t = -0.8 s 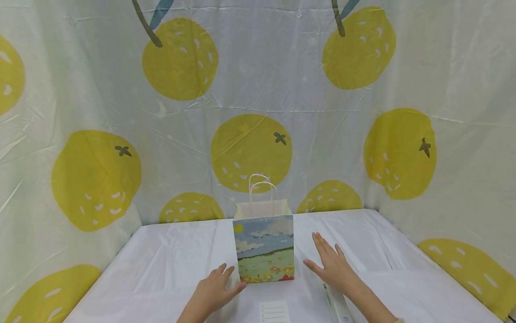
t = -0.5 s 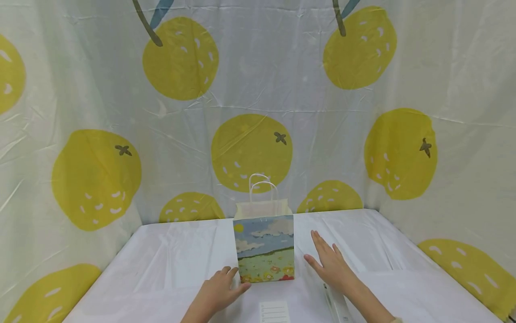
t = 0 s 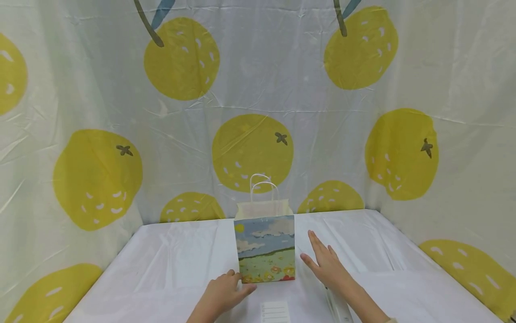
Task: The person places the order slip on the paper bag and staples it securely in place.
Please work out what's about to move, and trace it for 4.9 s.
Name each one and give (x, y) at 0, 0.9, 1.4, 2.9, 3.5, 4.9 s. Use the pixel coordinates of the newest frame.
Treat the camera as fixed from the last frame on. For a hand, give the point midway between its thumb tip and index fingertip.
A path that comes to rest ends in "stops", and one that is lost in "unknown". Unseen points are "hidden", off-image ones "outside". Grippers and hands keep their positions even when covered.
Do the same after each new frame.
left hand: (253, 286) (265, 288) (270, 291) (272, 303) (274, 305) (275, 306)

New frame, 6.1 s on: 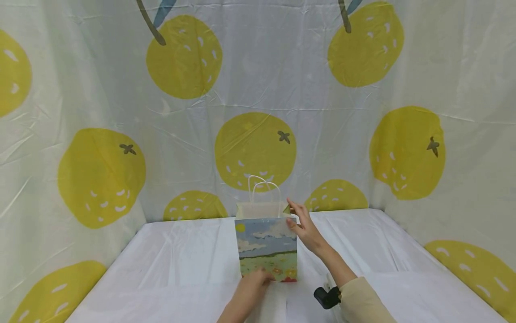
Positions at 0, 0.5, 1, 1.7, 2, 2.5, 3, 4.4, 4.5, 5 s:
landscape-print paper bag: (267, 246) (268, 249) (268, 250) (267, 250) (267, 251) (268, 252) (268, 254) (268, 256) stops
white order slip: (274, 304) (274, 290) (269, 268) (268, 253) stops
left hand: (278, 286) (275, 263) (275, 245) (269, 233) (267, 231) (266, 229) (266, 227) (254, 233) (252, 227) (258, 227)
right hand: (292, 209) (293, 211) (291, 213) (287, 220) (287, 222) (285, 222) (283, 227) stops

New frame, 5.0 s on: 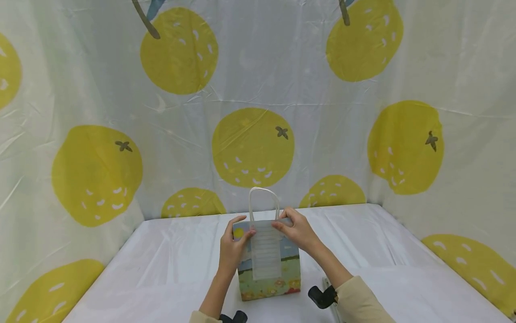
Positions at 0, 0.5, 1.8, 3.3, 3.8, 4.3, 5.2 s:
left hand: (256, 225) (261, 231) stops
right hand: (282, 227) (285, 229) (289, 224) (348, 286) (348, 304) stops

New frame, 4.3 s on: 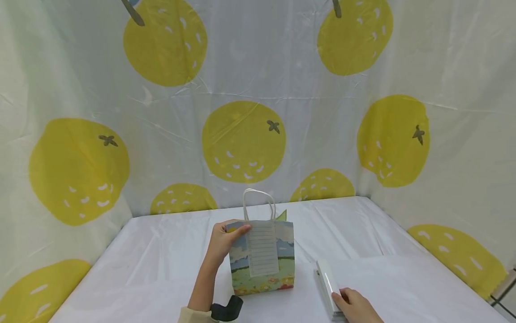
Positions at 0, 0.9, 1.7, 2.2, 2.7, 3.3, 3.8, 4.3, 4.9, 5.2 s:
white stapler: (330, 289) (329, 288) (325, 277) (333, 275) (320, 270) (319, 259) (325, 244) (319, 233) (318, 214) (315, 209)
right hand: (339, 297) (340, 296) (340, 281) (349, 270) (343, 264) (337, 248) (329, 234) (322, 225) (318, 207) (314, 204)

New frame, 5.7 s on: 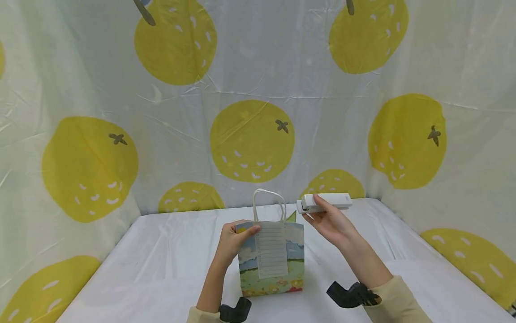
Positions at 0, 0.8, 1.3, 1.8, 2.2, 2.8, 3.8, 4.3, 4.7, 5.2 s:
white stapler: (325, 203) (306, 190) (294, 185) (292, 193) (287, 194) (280, 195) (274, 198) (271, 202) stops
right hand: (318, 196) (300, 189) (288, 187) (286, 195) (283, 199) (277, 204) (275, 208) (271, 212) stops

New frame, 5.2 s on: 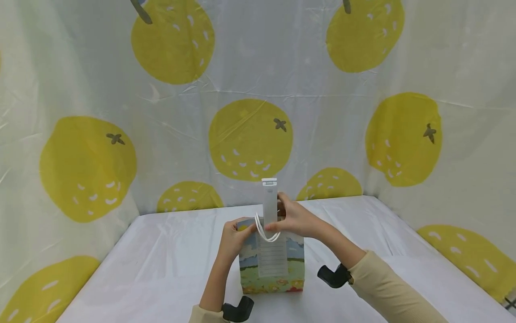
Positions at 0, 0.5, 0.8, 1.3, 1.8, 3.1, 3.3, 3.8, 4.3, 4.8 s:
left hand: (263, 227) (266, 221) (268, 223) (276, 225) (276, 224) (276, 227) (276, 226) (275, 229) (274, 227) (270, 227)

